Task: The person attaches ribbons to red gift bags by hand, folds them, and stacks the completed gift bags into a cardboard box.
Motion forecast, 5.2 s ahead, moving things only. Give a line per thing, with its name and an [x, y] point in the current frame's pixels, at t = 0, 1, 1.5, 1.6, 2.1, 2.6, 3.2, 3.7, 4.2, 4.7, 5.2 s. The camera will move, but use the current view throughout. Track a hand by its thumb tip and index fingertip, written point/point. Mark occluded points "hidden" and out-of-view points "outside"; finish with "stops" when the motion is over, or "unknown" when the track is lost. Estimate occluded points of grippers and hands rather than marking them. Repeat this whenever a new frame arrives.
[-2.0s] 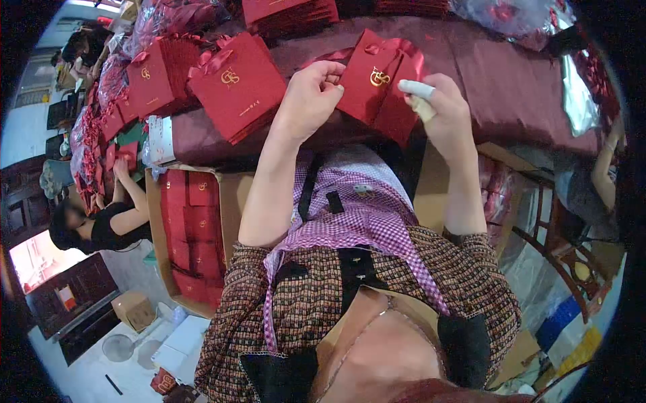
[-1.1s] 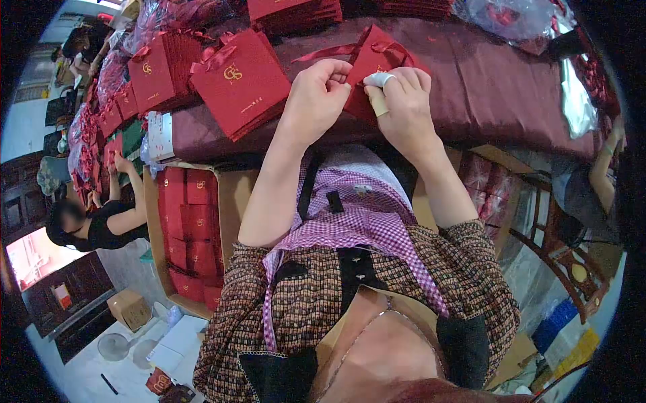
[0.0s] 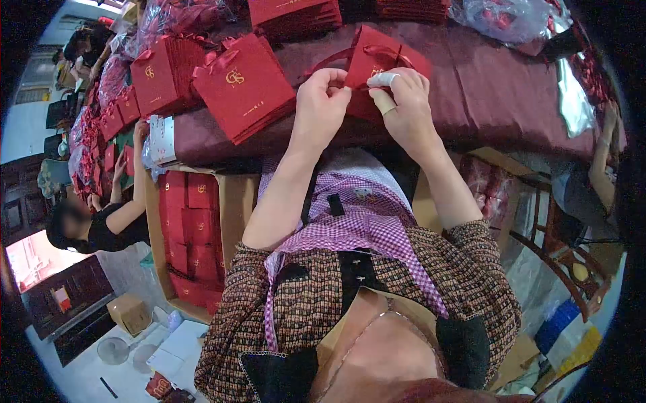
red gift bag with gold logo: [384, 66] [388, 67] [389, 67] [390, 68] [391, 69] [391, 70] [396, 68] [392, 69] [389, 83] [404, 148] [428, 125]
red satin ribbon: [384, 53] [382, 56] [381, 57] [380, 57] [380, 58] [384, 58] [386, 58] [390, 54] [387, 58] [366, 100] [399, 68]
left hand: [348, 89]/[345, 75] [349, 88]/[349, 77] [351, 88]/[350, 74] [352, 90]/[351, 75] [352, 92]/[354, 78] [354, 96]/[353, 77] [354, 95]/[356, 80] [360, 87]/[364, 77] [365, 98]/[367, 91] [333, 77]/[338, 77] [340, 71]/[338, 58]
right hand: [374, 91]/[374, 83] [365, 92]/[370, 87] [367, 88]/[371, 83] [367, 89]/[370, 84] [368, 92]/[370, 88] [375, 90]/[379, 85] [371, 92]/[375, 90] [378, 88]/[381, 84] [390, 95]/[386, 78] [410, 125]/[415, 119] [439, 90]/[438, 84]

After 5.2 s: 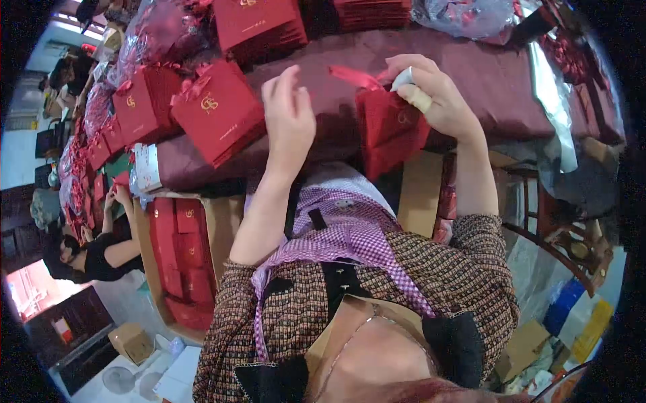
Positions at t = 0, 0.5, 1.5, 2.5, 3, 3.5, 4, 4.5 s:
red gift bag with gold logo: [392, 129] [365, 122] [350, 84] [354, 84] [342, 102] [343, 104] [338, 109] [339, 114]
red satin ribbon: [357, 78] [364, 75] [287, 54] [290, 67] [289, 76] stops
red satin ribbon: hidden hidden hidden [465, 14] [425, 53] [430, 59] [415, 88] [407, 96]
left hand: [303, 87]/[300, 75] [336, 103]/[348, 101] [306, 70]/[300, 57] [324, 76]/[317, 69] [310, 88]/[310, 83] [310, 87]/[310, 83] [312, 91]/[314, 83] [314, 95]/[316, 86]
right hand: [399, 92]/[397, 87] [385, 71]/[388, 74] [377, 145]/[365, 82] [467, 9]/[472, 11] [406, 81]/[401, 70] [343, 37]/[349, 33] [333, 93]/[336, 87] [332, 94]/[335, 89]

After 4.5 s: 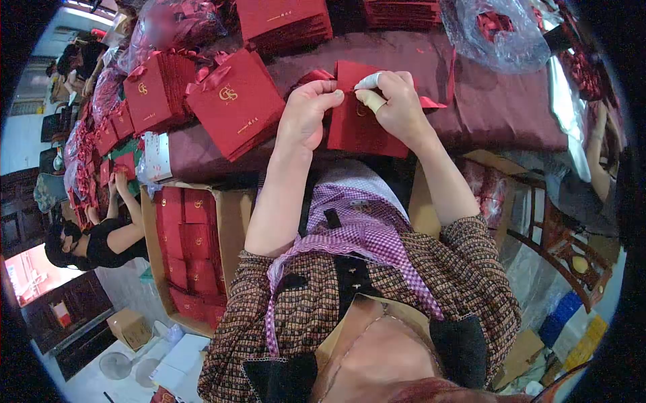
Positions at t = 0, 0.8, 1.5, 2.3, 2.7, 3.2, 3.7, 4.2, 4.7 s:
red gift bag with gold logo: [365, 115] [367, 116] [376, 118] [389, 125] [393, 120] [390, 115] [379, 113] [385, 112] [386, 109]
red satin ribbon: [436, 104] [429, 103] [449, 89] [354, 77] [387, 80] [412, 83] [385, 81] [392, 85] [391, 85]
left hand: [341, 93]/[343, 85] [343, 95]/[342, 80] [348, 88]/[351, 82] [309, 69]/[315, 69] [362, 101]/[352, 95] [356, 99]/[347, 98] [347, 98]/[346, 95] [349, 119]/[358, 100] [349, 121]/[356, 99]
right hand: [360, 94]/[363, 90] [359, 85]/[364, 87] [366, 91]/[371, 82] [390, 76]/[387, 72] [391, 63]/[387, 54] [445, 59]/[452, 60] [379, 119]/[378, 108] [372, 114]/[375, 107] [373, 118]/[376, 113]

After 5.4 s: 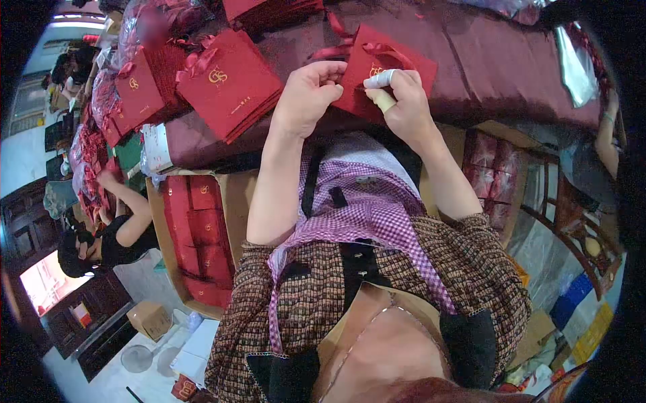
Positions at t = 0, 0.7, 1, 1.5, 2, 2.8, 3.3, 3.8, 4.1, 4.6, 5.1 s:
red gift bag with gold logo: [384, 77] [388, 69] [392, 66] [389, 70] [389, 68] [392, 64] [395, 55] [397, 56] [391, 114] [380, 154] [355, 112]
red satin ribbon: [386, 50] [385, 49] [385, 47] [385, 48] [384, 47] [383, 47] [385, 39] [388, 40] [351, 47] [313, 94] [341, 56]
left hand: [341, 88]/[349, 67] [348, 89]/[350, 67] [344, 80]/[348, 62] [348, 85]/[347, 66] [349, 86]/[349, 65] [347, 85]/[350, 66] [355, 79]/[357, 62] [356, 76]/[358, 69] [358, 92]/[363, 89] [263, 64]/[269, 60] [333, 106]/[343, 96]
right hand: [370, 90]/[374, 85] [363, 86]/[367, 83] [363, 90]/[366, 85] [373, 82]/[376, 80] [370, 84]/[374, 79] [369, 89]/[368, 82] [371, 79]/[375, 76] [373, 84]/[376, 76] [380, 80]/[366, 57] [394, 125]/[391, 120] [365, 57]/[364, 44]

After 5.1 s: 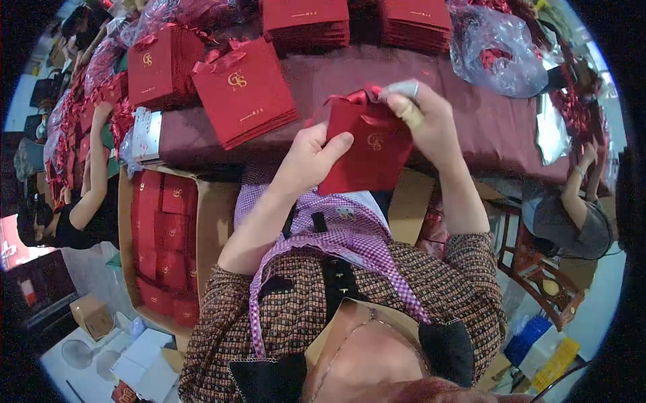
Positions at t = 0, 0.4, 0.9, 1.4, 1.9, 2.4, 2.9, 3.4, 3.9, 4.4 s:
red gift bag with gold logo: [367, 147] [360, 145] [297, 134] [242, 81] [251, 89] [254, 88] [250, 88] [247, 89] [251, 92] [255, 90]
red satin ribbon: [368, 96] [379, 99] [290, 88] [229, 51] [238, 60] [240, 58] hidden hidden hidden [235, 66]
stack of red gift bags: [244, 91] [244, 91] [244, 91] [244, 91] [248, 96] [252, 96] [218, 59] [242, 89] [247, 95] [252, 93]
left hand: [350, 137]/[356, 131] [334, 132]/[345, 127] [249, 118]/[263, 100] [194, 103]/[181, 85] [224, 97]/[193, 87] [216, 93]/[201, 86] [221, 108]/[180, 76] [200, 78]/[207, 67] [214, 89]/[214, 79] [215, 93]/[216, 87]
right hand: [388, 103]/[389, 91] [407, 67]/[403, 43] [364, 89]/[356, 60] [253, 48]/[259, 12] [257, 65]/[271, 35] [258, 70]/[263, 63] [249, 76]/[259, 15] [244, 56]/[256, 24] [268, 67]/[272, 56] [261, 75]/[257, 66]

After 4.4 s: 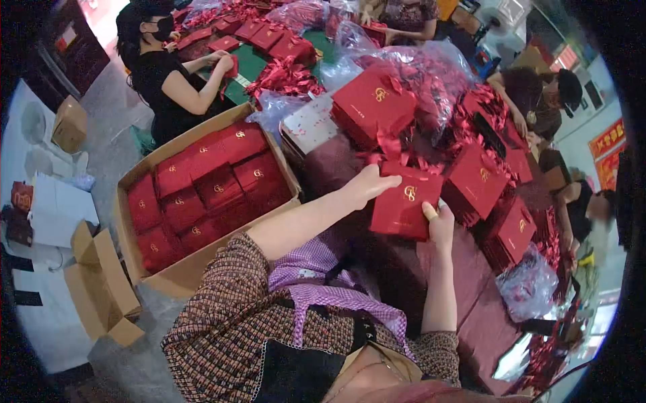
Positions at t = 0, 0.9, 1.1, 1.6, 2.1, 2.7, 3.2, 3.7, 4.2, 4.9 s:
left hand: [401, 183]/[399, 176] [386, 214]/[392, 187] [384, 214]/[388, 188] [319, 155]/[317, 131] unknown
right hand: [426, 202]/[426, 191] [432, 195]/[443, 189] [443, 204]/[449, 197] [556, 261]/[569, 242] unknown

